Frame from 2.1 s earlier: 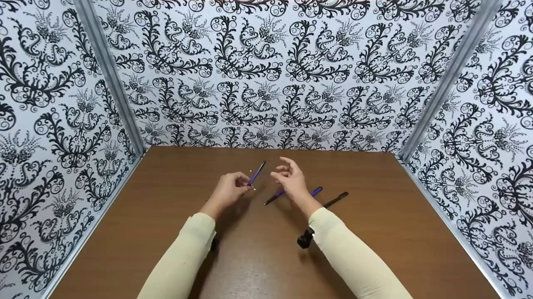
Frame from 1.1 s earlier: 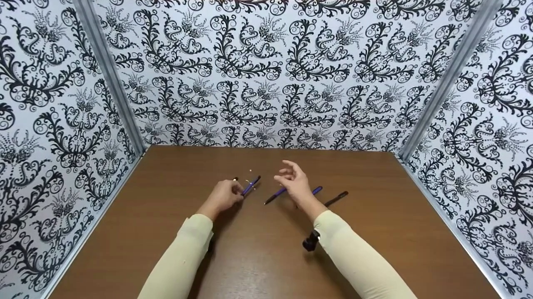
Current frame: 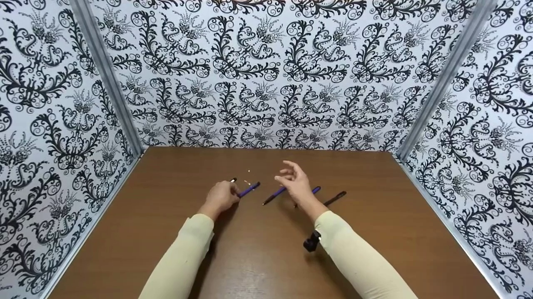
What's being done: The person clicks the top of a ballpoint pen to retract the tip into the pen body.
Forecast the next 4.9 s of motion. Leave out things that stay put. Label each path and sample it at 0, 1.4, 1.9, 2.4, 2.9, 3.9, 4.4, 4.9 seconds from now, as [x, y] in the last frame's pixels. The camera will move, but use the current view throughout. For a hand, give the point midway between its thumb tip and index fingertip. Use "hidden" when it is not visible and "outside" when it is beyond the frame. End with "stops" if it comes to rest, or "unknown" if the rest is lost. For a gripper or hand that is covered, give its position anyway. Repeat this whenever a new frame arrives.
blue ballpoint pen: [246, 192] [236, 199] stops
blue ballpoint pen: [277, 194] [277, 194] [277, 194] [277, 194] [277, 194] [280, 189] [283, 182] [284, 179]
left hand: [241, 200] [252, 193] [263, 193] [269, 196] [273, 199] [275, 196] [277, 193] [280, 191]
right hand: [281, 171] [288, 171] [291, 175] [290, 177] [288, 178] [292, 178] [292, 173] [289, 168]

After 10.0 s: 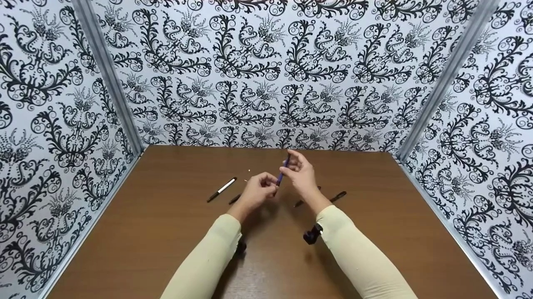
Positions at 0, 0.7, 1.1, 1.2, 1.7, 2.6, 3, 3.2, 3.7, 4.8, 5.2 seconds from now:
blue ballpoint pen: [282, 173] [277, 174] [276, 177] [274, 180] [272, 188] [275, 196] [275, 197] [276, 197] [270, 197] stops
left hand: [278, 189] [271, 189] [269, 192] [268, 194] [264, 199] [264, 203] [263, 205] [264, 205] [265, 204] [283, 196] [293, 198]
right hand: [286, 161] [291, 165] [294, 168] [295, 169] [296, 170] [298, 171] [298, 171] [298, 171] [298, 171] [311, 173] [319, 175]

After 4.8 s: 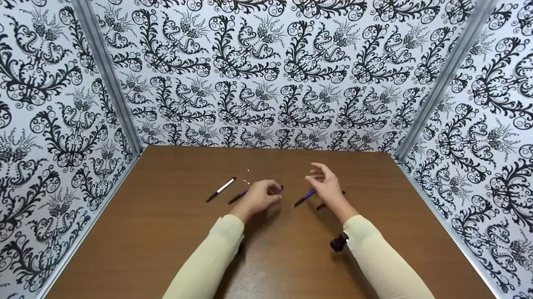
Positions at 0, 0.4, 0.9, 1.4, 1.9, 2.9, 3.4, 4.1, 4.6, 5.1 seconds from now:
blue ballpoint pen: [307, 196] [307, 196] [307, 196] [307, 196] [307, 194] [307, 193] [308, 186] [310, 181] [309, 178] [308, 177]
left hand: [282, 196] [292, 198] [298, 198] [303, 201] [304, 202] [300, 201] [303, 197] [307, 195] stops
right hand: [310, 173] [318, 175] [320, 177] [320, 183] [318, 186] [318, 184] [319, 179] [318, 174] [315, 171] [313, 170]

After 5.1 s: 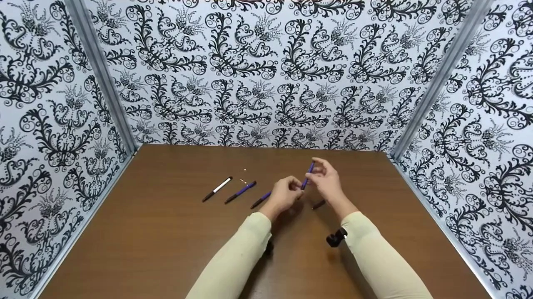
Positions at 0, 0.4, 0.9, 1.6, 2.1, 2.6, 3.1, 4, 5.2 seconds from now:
blue ballpoint pen: [307, 177] [306, 175] [304, 174] [304, 173] [304, 173] [304, 172] [304, 171] [303, 174] [299, 185]
right hand: [310, 169] [309, 168] [307, 167] [306, 165] [306, 164] [308, 162] [308, 163] [307, 166] [304, 178]

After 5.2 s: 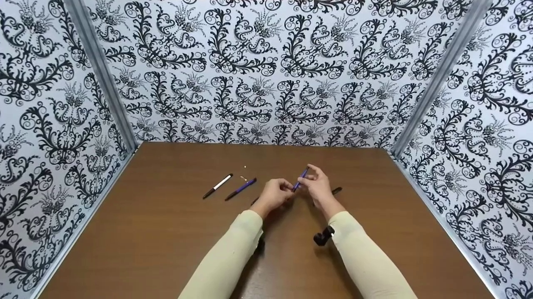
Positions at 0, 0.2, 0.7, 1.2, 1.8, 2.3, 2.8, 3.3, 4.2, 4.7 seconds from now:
left hand: [296, 195] [295, 197] [292, 199] [291, 199] [293, 200] [294, 196] [307, 193] [317, 195] [326, 200] [325, 204]
right hand: [305, 175] [304, 177] [305, 182] [302, 183] [302, 186] [307, 180] [323, 177] [331, 176] [336, 178] [338, 180]

